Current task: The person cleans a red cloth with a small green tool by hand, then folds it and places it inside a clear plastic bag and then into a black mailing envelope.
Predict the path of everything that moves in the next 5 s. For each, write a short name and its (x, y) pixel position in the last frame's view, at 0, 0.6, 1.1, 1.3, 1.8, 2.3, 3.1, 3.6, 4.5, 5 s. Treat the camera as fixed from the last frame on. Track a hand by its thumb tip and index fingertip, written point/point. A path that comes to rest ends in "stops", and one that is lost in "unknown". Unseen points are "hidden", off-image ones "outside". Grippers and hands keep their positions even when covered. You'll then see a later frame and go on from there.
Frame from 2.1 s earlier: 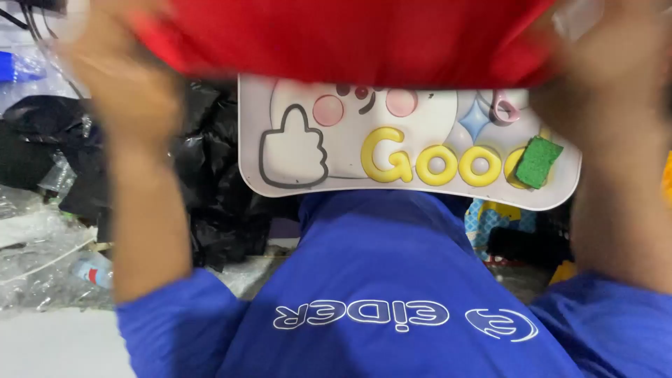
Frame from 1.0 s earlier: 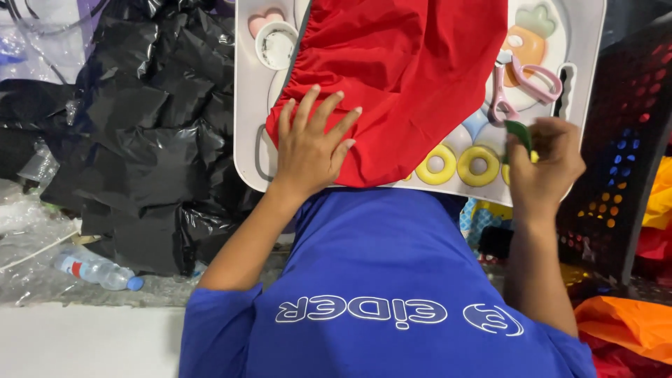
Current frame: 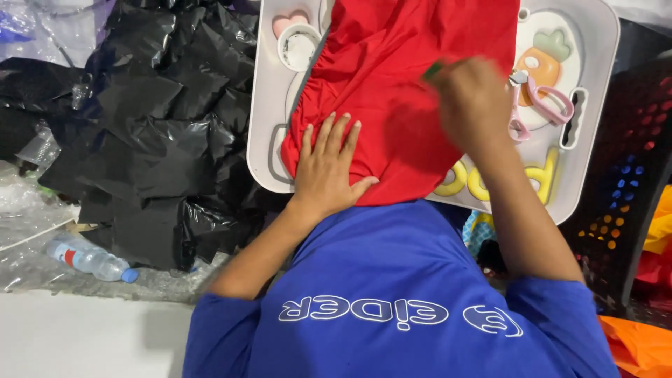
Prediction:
red cloth cover with gray elastic trim: (404, 86) (405, 86) (403, 86) (398, 88) (382, 93) (377, 102) (383, 104) (387, 99) (393, 93) (387, 100)
small green scouring sponge: (434, 72) (377, 118) (363, 141) (428, 58) (423, 49) (438, 142) (440, 32) (391, 41) (334, 98) (401, 47)
left hand: (376, 177)/(356, 121) (344, 104)/(354, 83) (338, 118)/(308, 78) (337, 132)/(303, 94) (313, 134)/(297, 129) (324, 112)/(301, 74) (373, 183)/(378, 144) (375, 185)/(377, 143) (378, 187)/(376, 148) (375, 185)/(377, 157)
right hand: (439, 78)/(440, 75) (383, 135)/(383, 120) (368, 152)/(370, 150) (435, 72)/(437, 61) (424, 63)/(427, 46) (440, 147)/(440, 137) (448, 46)/(445, 37) (396, 62)/(386, 50) (349, 108)/(339, 104) (404, 52)/(409, 61)

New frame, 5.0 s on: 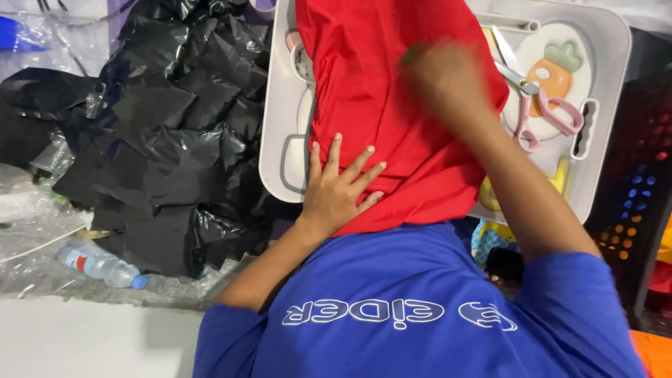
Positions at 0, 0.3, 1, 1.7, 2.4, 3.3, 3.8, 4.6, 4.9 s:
red cloth cover with gray elastic trim: (395, 107) (392, 105) (406, 114) (410, 112) (406, 115) (410, 118) (413, 112) stops
small green scouring sponge: (412, 56) (389, 106) (448, 170) (455, 18) (440, 2) (395, 103) (425, 17) (362, 15) outside
left hand: (382, 191)/(384, 164) (379, 192)/(380, 161) (389, 138)/(382, 93) (397, 178)/(401, 137) (391, 191)/(394, 151) (381, 143)/(369, 95) (378, 146)/(371, 100) (377, 145)/(371, 104) (375, 144)/(368, 107)
right hand: (413, 60)/(417, 68) (399, 117)/(395, 116) (439, 184)/(449, 170) (466, 22)/(466, 12) (448, 8)/outside (403, 93)/(409, 97) (438, 37)/(431, 23) (373, 31)/(368, 23) outside

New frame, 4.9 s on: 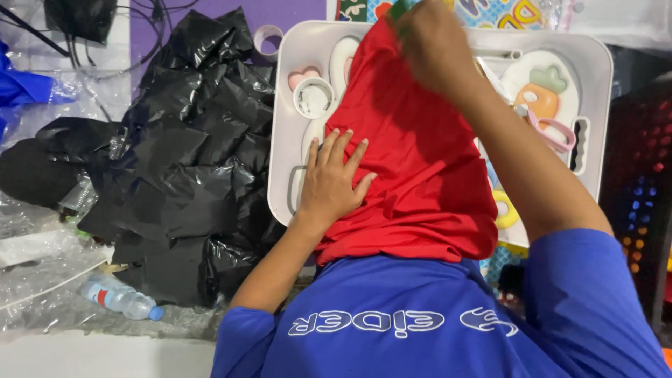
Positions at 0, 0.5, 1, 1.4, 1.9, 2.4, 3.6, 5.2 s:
red cloth cover with gray elastic trim: (407, 142) (400, 149) (391, 149) (374, 155) (363, 161) (337, 169) (310, 160) (381, 149)
small green scouring sponge: (400, 14) (426, 123) (515, 155) (544, 211) (554, 226) stops
left hand: (373, 174)/(364, 140) (349, 157)/(345, 128) (361, 156)/(361, 124) (300, 97)/(266, 74) (237, 75)/(245, 63) (105, 83)/(97, 102) (145, 110)/(132, 100) (139, 88)/(143, 79)
right hand: (406, 38)/(401, 26) (432, 135)/(422, 121) (522, 168)/(513, 165) (552, 218)/(558, 207) (428, 240)/(420, 228) (592, 177)/(591, 176) (442, 175)/(455, 163) (632, 90)/(619, 89)

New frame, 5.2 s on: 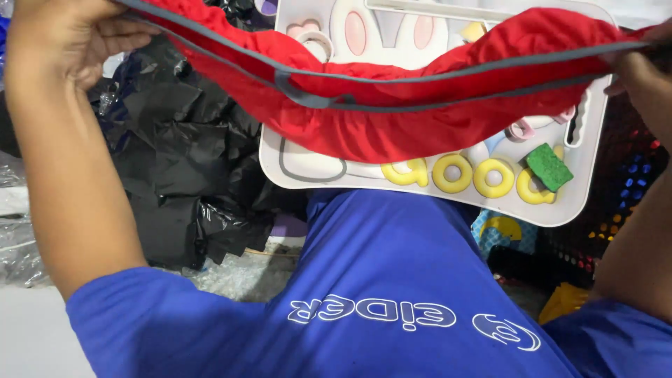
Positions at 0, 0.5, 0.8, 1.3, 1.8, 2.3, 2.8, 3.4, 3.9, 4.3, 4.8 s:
red cloth cover with gray elastic trim: (378, 94) (388, 89) (394, 86) (407, 79) (424, 93) (418, 94) (409, 98) (381, 92) (385, 86) (402, 81) (398, 73)

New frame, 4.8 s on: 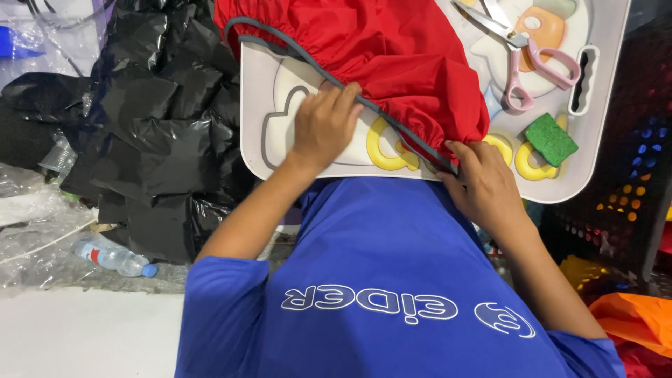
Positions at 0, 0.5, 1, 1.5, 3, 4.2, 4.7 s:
red cloth cover with gray elastic trim: (378, 55) (376, 54) (381, 64) (388, 64) (387, 51) (368, 73) (362, 65)
left hand: (364, 104)/(363, 86) (406, 118)/(393, 96) (381, 110)/(359, 95) (386, 128)/(359, 114) (344, 74)/(352, 69) (411, 29)/(405, 16) (409, 95)/(420, 76)
right hand: (442, 171)/(449, 142) (460, 162)/(467, 149) (502, 120)/(505, 119) (509, 94)/(517, 86) (453, 149)/(449, 136) (407, 180)/(406, 141) (409, 178)/(410, 139)

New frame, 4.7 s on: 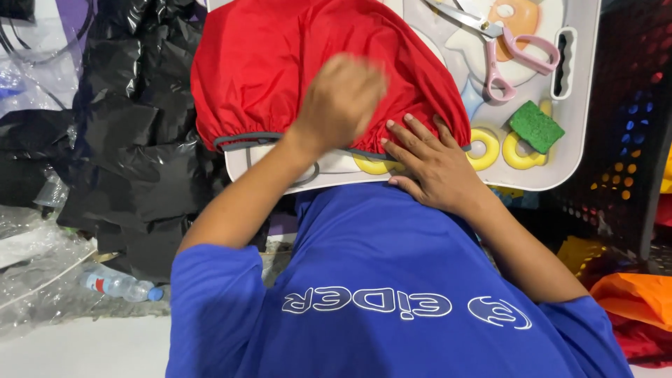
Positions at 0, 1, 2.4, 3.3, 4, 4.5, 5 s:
red cloth cover with gray elastic trim: (326, 71) (333, 77) (323, 77) (311, 85) (312, 92) (318, 94) (325, 98)
small green scouring sponge: (536, 127) (536, 127) (507, 90) (373, 52) (365, 76) (307, 50) (270, 79)
left hand: (377, 96)/(385, 76) (370, 173)/(384, 145) (387, 185)/(398, 148) (338, 164)/(345, 152) (330, 161)/(326, 128) (342, 178)/(338, 141) (358, 186)/(359, 151)
right hand: (391, 179)/(387, 139) (453, 31)/(456, 31) (503, 109)/(499, 96) (380, 60)/(372, 45) (368, 82)/(366, 68) (326, 55)/(321, 43) (289, 66)/(280, 51)

